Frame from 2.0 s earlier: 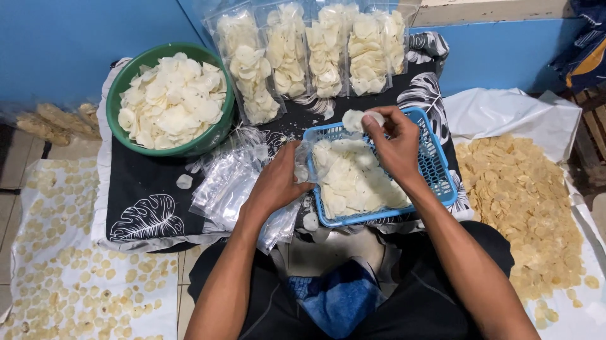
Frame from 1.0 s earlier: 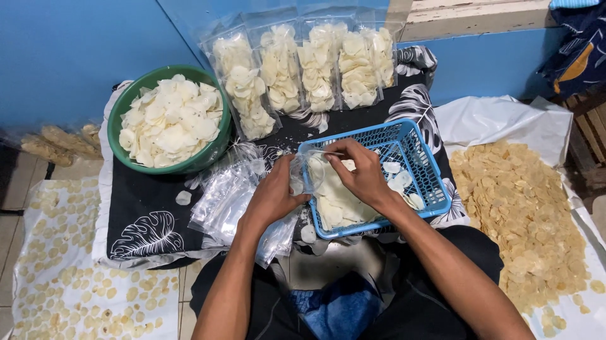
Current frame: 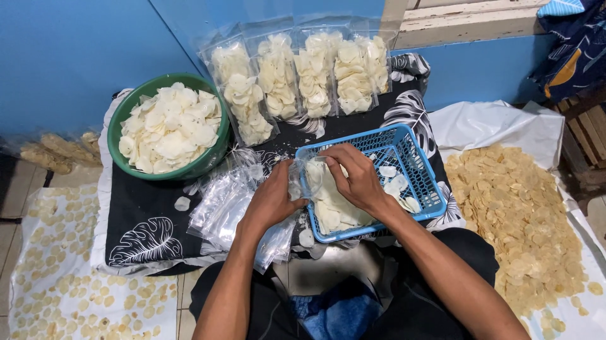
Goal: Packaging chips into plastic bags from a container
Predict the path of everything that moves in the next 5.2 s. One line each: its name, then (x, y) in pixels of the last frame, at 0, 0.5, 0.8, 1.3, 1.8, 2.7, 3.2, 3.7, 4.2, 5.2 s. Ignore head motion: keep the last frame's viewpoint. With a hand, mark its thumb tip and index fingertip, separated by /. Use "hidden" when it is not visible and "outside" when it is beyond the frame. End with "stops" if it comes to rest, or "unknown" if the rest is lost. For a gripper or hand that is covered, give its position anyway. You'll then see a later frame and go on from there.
clear plastic bag: (304, 177) (304, 177) (302, 178) (302, 179) (302, 178) (304, 178) (305, 178) (305, 178) (305, 179) (306, 159)
small bunch of white chips: hidden hidden hidden hidden hidden (334, 159) (346, 137) (313, 167) hidden hidden
left hand: (302, 202)/(291, 163) (302, 202)/(291, 163) (303, 202)/(291, 164) (302, 203)/(290, 164) (303, 203)/(291, 164) (303, 204)/(292, 165) (304, 204)/(292, 165) (304, 206)/(292, 166) (305, 205)/(292, 165) (308, 185)/(291, 148)
right hand: (328, 156)/(320, 155) (330, 154)/(323, 147) (333, 157)/(319, 155) (348, 197)/(351, 175) (344, 175)/(343, 176) (338, 162)/(334, 150) (347, 138)/(347, 130) (321, 167)/(319, 159) (328, 159)/(322, 154) (329, 157)/(322, 147)

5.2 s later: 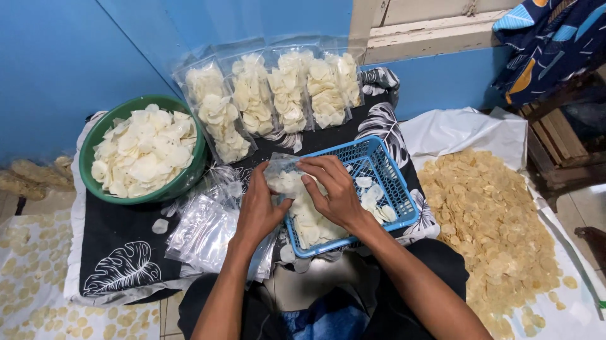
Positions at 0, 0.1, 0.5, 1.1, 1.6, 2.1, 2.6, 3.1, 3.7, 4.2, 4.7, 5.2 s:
small bunch of white chips: hidden hidden hidden hidden hidden hidden (322, 181) (316, 160) (300, 158) stops
left hand: (287, 202)/(269, 165) (286, 199)/(265, 164) (287, 193)/(260, 163) (288, 195)/(258, 164) (291, 197)/(264, 163) (286, 204)/(267, 168) (280, 209)/(266, 169) (281, 202)/(266, 166) (282, 195)/(271, 155) (275, 191)/(268, 153) (277, 189)/(270, 150) (281, 189)/(274, 151)
right hand: (304, 173)/(297, 165) (313, 166)/(307, 158) (322, 207)/(321, 192) (327, 193)/(328, 199) (333, 201)/(334, 203) (338, 200)/(334, 199) (333, 182)/(330, 179) (324, 158)/(319, 158) (308, 159)/(304, 157) (307, 156)/(304, 154) (304, 162)/(302, 159) (302, 162)/(302, 158)

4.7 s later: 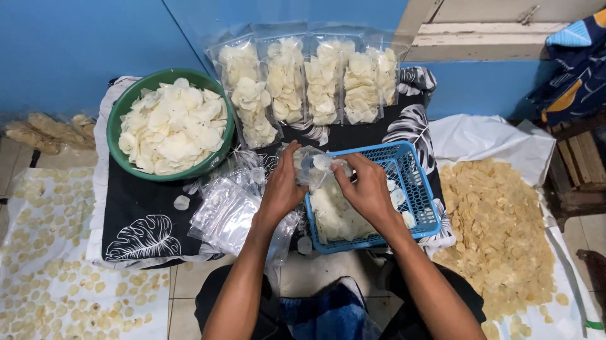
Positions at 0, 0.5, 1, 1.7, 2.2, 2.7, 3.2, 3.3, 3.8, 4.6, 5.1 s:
small bunch of white chips: hidden hidden hidden hidden hidden hidden (345, 168) (347, 165) (357, 160) (331, 170) hidden
right hand: (337, 170)/(334, 166) (335, 169)/(334, 165) (332, 170)/(331, 152) (336, 238)/(324, 188) (350, 180)/(344, 172) (330, 197)/(327, 192) (358, 171)/(354, 161) (359, 171)/(356, 157) (357, 168)/(356, 161) (346, 167)/(339, 160) (334, 194)/(335, 192)

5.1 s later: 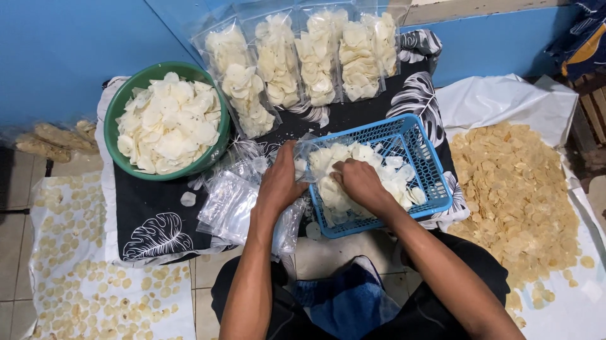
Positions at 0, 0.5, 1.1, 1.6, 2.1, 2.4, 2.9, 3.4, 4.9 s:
white chip: hidden (346, 163) (321, 154) hidden hidden hidden hidden hidden hidden
white chip: hidden hidden hidden hidden (338, 142) (321, 154) hidden hidden hidden
white chip: hidden hidden hidden hidden hidden hidden hidden (355, 161) (322, 152)
right hand: (337, 175)/(338, 172) (357, 159)/(352, 153) (338, 153)/(335, 145) (352, 179)/(346, 165) (347, 148)/(346, 138) (335, 149)/(332, 144) (357, 166)/(350, 155) (362, 153)/(359, 148) (343, 140)/(336, 132)

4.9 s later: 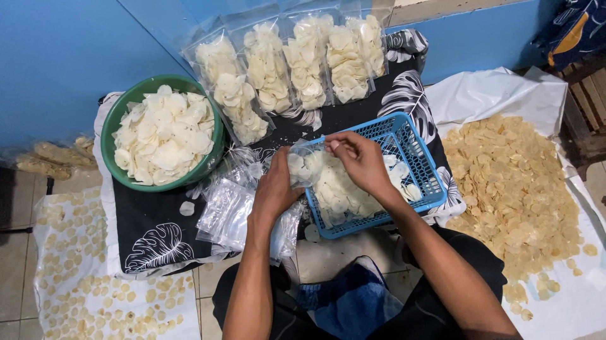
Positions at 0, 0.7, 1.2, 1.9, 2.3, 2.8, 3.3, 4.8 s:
clear plastic bag: (305, 164) (280, 159) (285, 162) (297, 157) (296, 159) (301, 166) (281, 162) (295, 189)
left hand: (300, 189)/(288, 150) (299, 177)/(267, 151) (297, 187)/(272, 150) (288, 179)/(279, 168) (306, 193)/(284, 153) (305, 186)/(274, 136) (237, 154)/(243, 151) (235, 161)/(255, 139)
right hand: (335, 144)/(328, 137) (350, 142)/(344, 137) (341, 158)/(332, 139) (310, 169)/(314, 169) (315, 175)/(309, 170) (312, 180)/(307, 175) (324, 185)/(298, 177) (295, 208)/(294, 201)

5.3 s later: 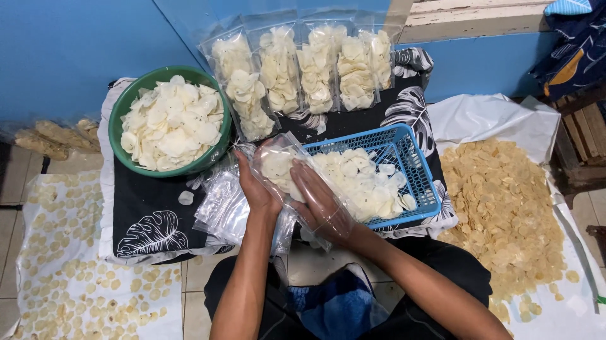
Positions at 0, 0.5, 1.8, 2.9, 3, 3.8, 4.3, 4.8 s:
clear plastic bag: (295, 187) (303, 184) (298, 195) (288, 197) (281, 189) (299, 182) (316, 170) (321, 159)
left hand: (231, 154)/(267, 142) (245, 161)/(277, 143) (236, 166)/(269, 143) (235, 165)/(255, 166) (237, 162)/(257, 162) (255, 176)/(293, 179) (328, 194)/(291, 124) (313, 185)/(311, 177)
right hand: (289, 201)/(289, 170) (293, 188)/(293, 166) (270, 197)/(268, 163) (258, 207)/(263, 176) (269, 204)/(271, 182) (323, 186)/(323, 189) (322, 163)/(320, 161) (344, 155)/(341, 164)

